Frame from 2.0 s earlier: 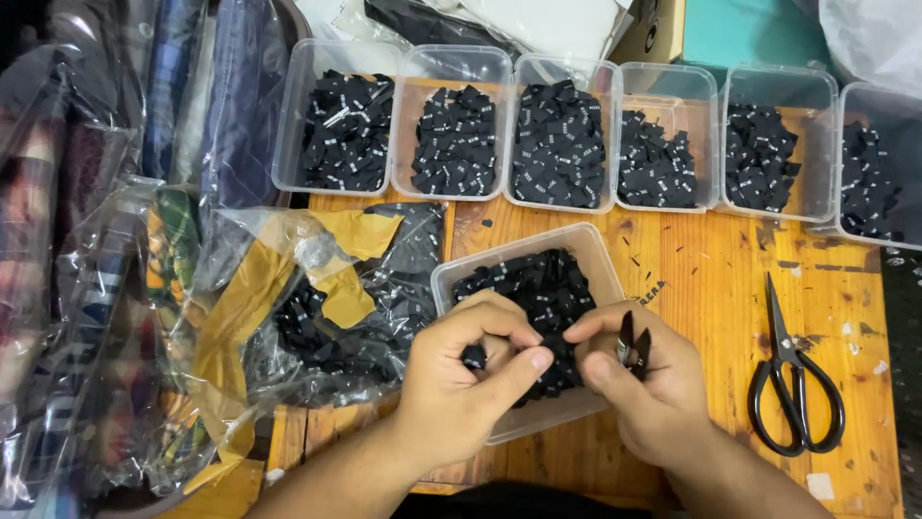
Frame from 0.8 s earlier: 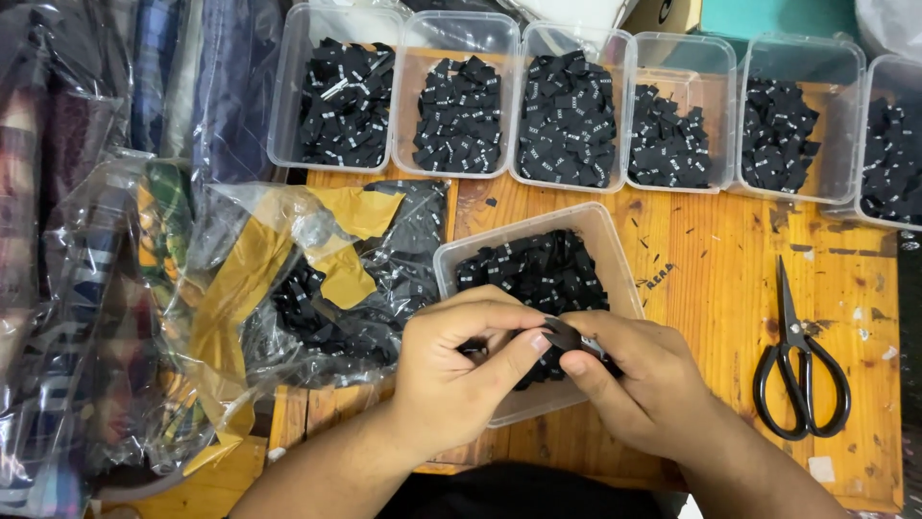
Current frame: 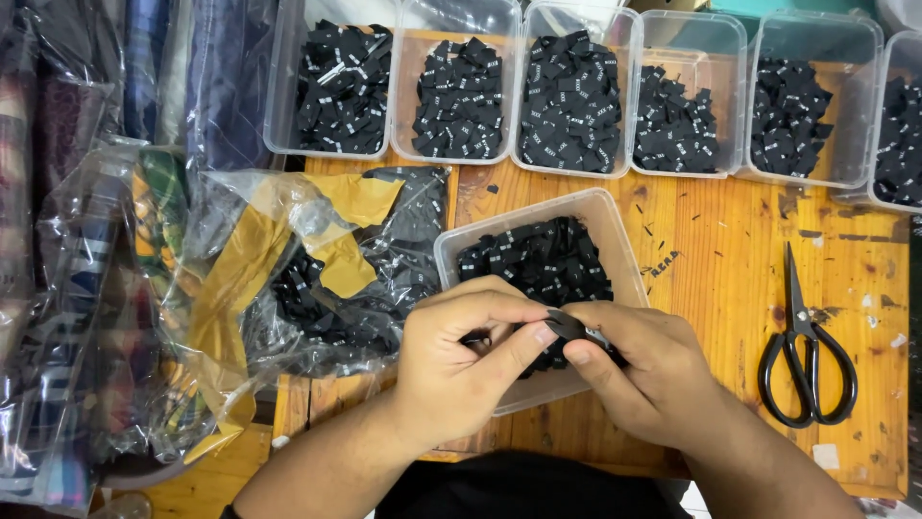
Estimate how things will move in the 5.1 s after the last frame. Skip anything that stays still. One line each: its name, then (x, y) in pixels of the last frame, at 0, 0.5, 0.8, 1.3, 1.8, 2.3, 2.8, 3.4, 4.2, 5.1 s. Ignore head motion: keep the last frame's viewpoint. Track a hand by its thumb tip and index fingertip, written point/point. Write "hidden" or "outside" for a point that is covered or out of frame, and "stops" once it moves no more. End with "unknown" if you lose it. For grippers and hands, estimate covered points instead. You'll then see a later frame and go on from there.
small black thread snips: (586, 333) (585, 336) (587, 331) (585, 335) (580, 326) (604, 293) (602, 294) (630, 320) (621, 327) (612, 330)
left hand: (548, 327)/(552, 318) (552, 328)/(558, 321) (548, 330)/(556, 319) (551, 329)/(552, 322) (552, 331)/(557, 324) (541, 320)/(544, 265) (548, 325)/(547, 285) (545, 326)/(560, 308) (541, 317)/(553, 290) (551, 331)/(557, 293)
right hand: (573, 350)/(548, 323) (574, 344)/(548, 327) (578, 346)/(553, 321) (574, 348)/(545, 326) (582, 337)/(553, 322) (617, 314)/(575, 299) (614, 309)/(572, 300) (588, 318)/(587, 325) (572, 338)/(567, 337) (561, 344)/(571, 345)

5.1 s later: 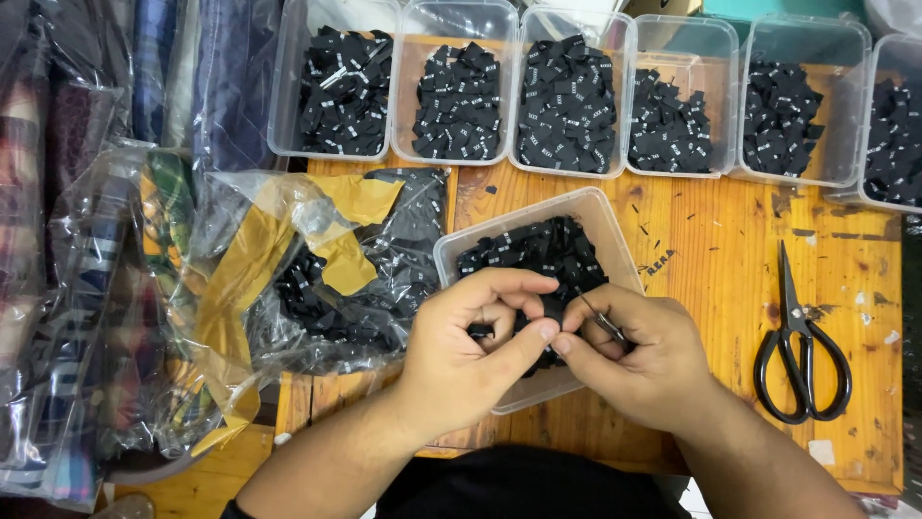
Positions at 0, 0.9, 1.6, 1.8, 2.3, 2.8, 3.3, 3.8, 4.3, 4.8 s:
small black thread snips: (606, 324) (622, 324) (617, 324) (616, 323) (619, 322) (618, 321) (574, 328) stops
small black fabric label: (553, 308) (562, 324) (568, 337) (570, 343) (559, 322) (556, 318) (532, 304) (537, 311) stops
left hand: (547, 325)/(552, 287) (553, 328)/(552, 319) (563, 337)/(562, 337) (562, 341)/(565, 342) (548, 325)/(549, 318) (546, 319)/(546, 313) (524, 309)/(528, 306) (534, 315)/(535, 317) stops
right hand: (557, 338)/(567, 340) (567, 336)/(576, 329) (577, 338)/(582, 339) (579, 342)/(582, 346) (569, 340)/(571, 324) (576, 334)/(571, 319) (568, 344)/(545, 320) (568, 348)/(544, 320) stops

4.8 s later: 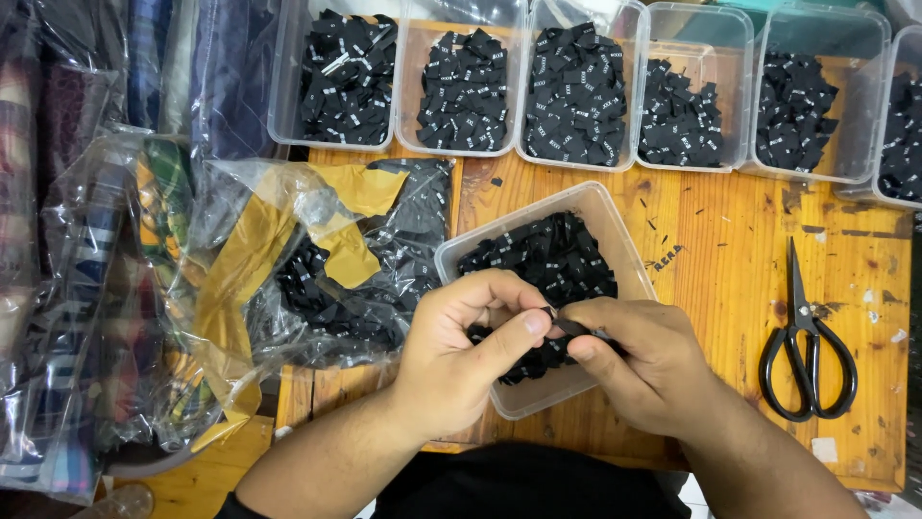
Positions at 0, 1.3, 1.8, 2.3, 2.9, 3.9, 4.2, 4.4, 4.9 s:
small black thread snips: (585, 332) (586, 333) (626, 319) (636, 310) (640, 310) (634, 346) (615, 334) (600, 331) (589, 321)
small black fabric label: (550, 313) (561, 324) (565, 319) (574, 322) (574, 318) hidden hidden hidden hidden
small black fabric label: (478, 333) (482, 342) (479, 336) (484, 339) (481, 336) (422, 241) (523, 303) (526, 309) (528, 301)
left hand: (545, 316)/(548, 318) (556, 329)/(555, 325) (554, 325)/(565, 309) (554, 321)/(561, 318) (554, 323)/(550, 330) (400, 182)/(465, 149) (506, 245)/(578, 228) (509, 265)/(580, 239) (481, 263)/(567, 221)
right hand: (576, 346)/(552, 324) (580, 342)/(561, 336) (591, 338)/(584, 316) (595, 319)/(595, 323) (598, 318)/(589, 296) (584, 338)/(576, 299) (566, 331)/(568, 296) (549, 331)/(551, 293) (530, 333)/(547, 290)

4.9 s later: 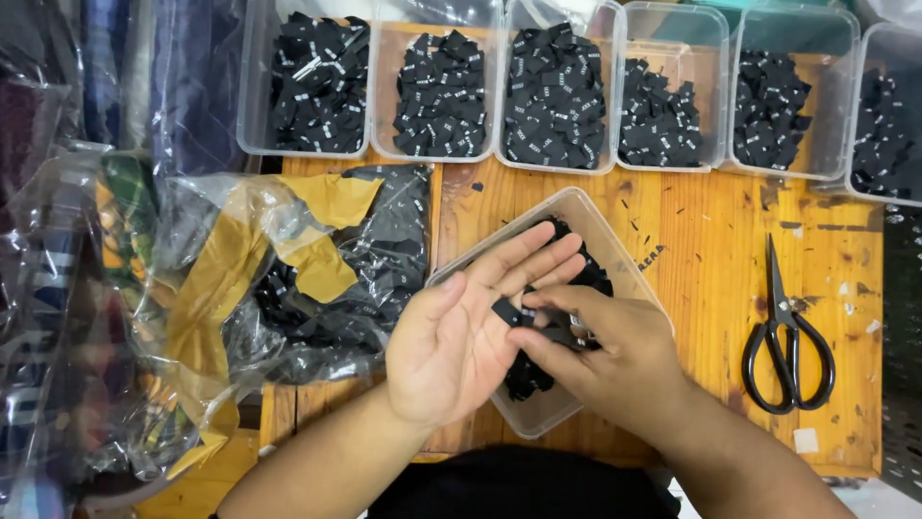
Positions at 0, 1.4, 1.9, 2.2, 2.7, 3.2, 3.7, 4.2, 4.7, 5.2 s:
small black thread snips: (573, 330) (617, 306) (630, 307) (606, 321) (611, 320) (562, 322) (548, 321) stops
small black fabric label: (511, 313) (546, 317) (556, 312) (525, 312) (544, 321) (526, 312) stops
left hand: (461, 278)/(548, 230) (531, 309)/(526, 284) (554, 339)/(550, 312) (529, 327)/(514, 322) (538, 330)/(538, 318) (516, 320)/(521, 306) stops
right hand: (514, 343)/(530, 300) (570, 324)/(557, 310) (580, 331)/(575, 321) (553, 334)/(547, 328) (563, 329)/(558, 320) (577, 338)/(535, 331) (560, 343)/(534, 330) (558, 345)/(534, 330) (559, 344)/(535, 328) (565, 339)/(539, 329)

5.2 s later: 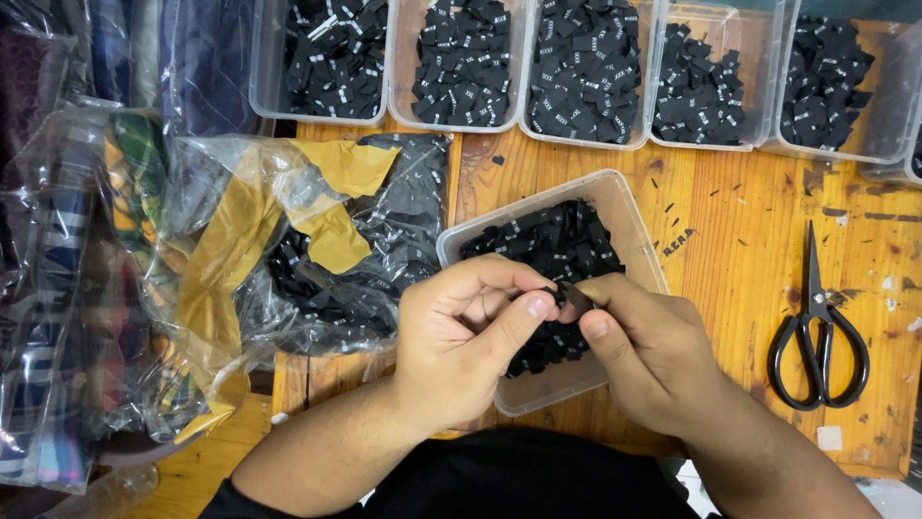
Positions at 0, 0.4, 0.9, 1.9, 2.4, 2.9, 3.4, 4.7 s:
small black thread snips: (576, 297) (580, 306) (580, 308) (580, 308) (581, 307) (585, 312) stops

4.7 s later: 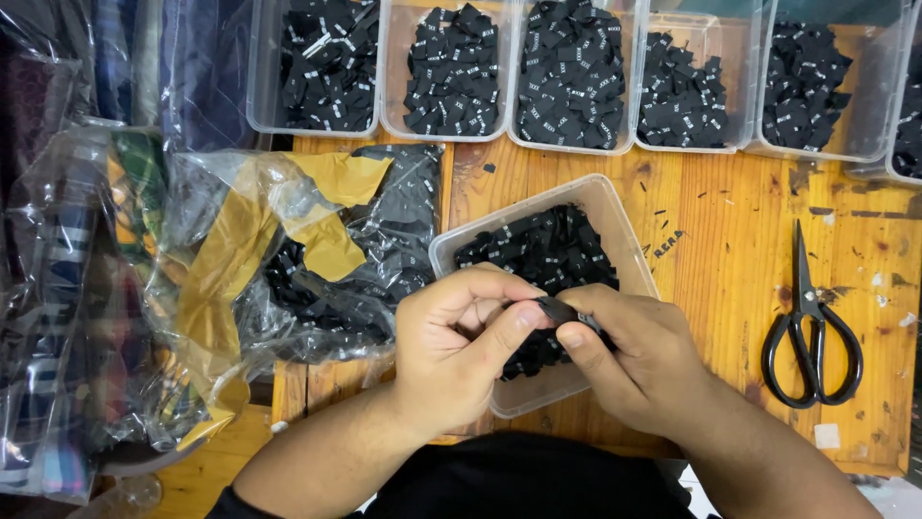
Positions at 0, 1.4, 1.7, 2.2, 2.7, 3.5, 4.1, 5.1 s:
small black thread snips: (571, 316) (572, 316) (571, 316) (573, 316) (579, 312) (591, 285) (646, 297) (612, 326)
small black fabric label: (542, 303) (543, 305) (544, 305) (545, 305) (553, 305) (550, 293) (588, 292) (567, 325)
left hand: (534, 311)/(536, 297) (535, 312)/(538, 299) (542, 314)/(542, 301) (546, 315)/(546, 305) (546, 314)/(546, 304) (539, 308)/(549, 282) (525, 308)/(568, 285) (562, 327)/(573, 299)
right hand: (565, 332)/(542, 313) (566, 329)/(545, 314) (567, 332)/(545, 313) (567, 333)/(546, 315) (577, 324)/(559, 317) (603, 306)/(561, 304) (599, 297)/(598, 280) (569, 337)/(579, 340)

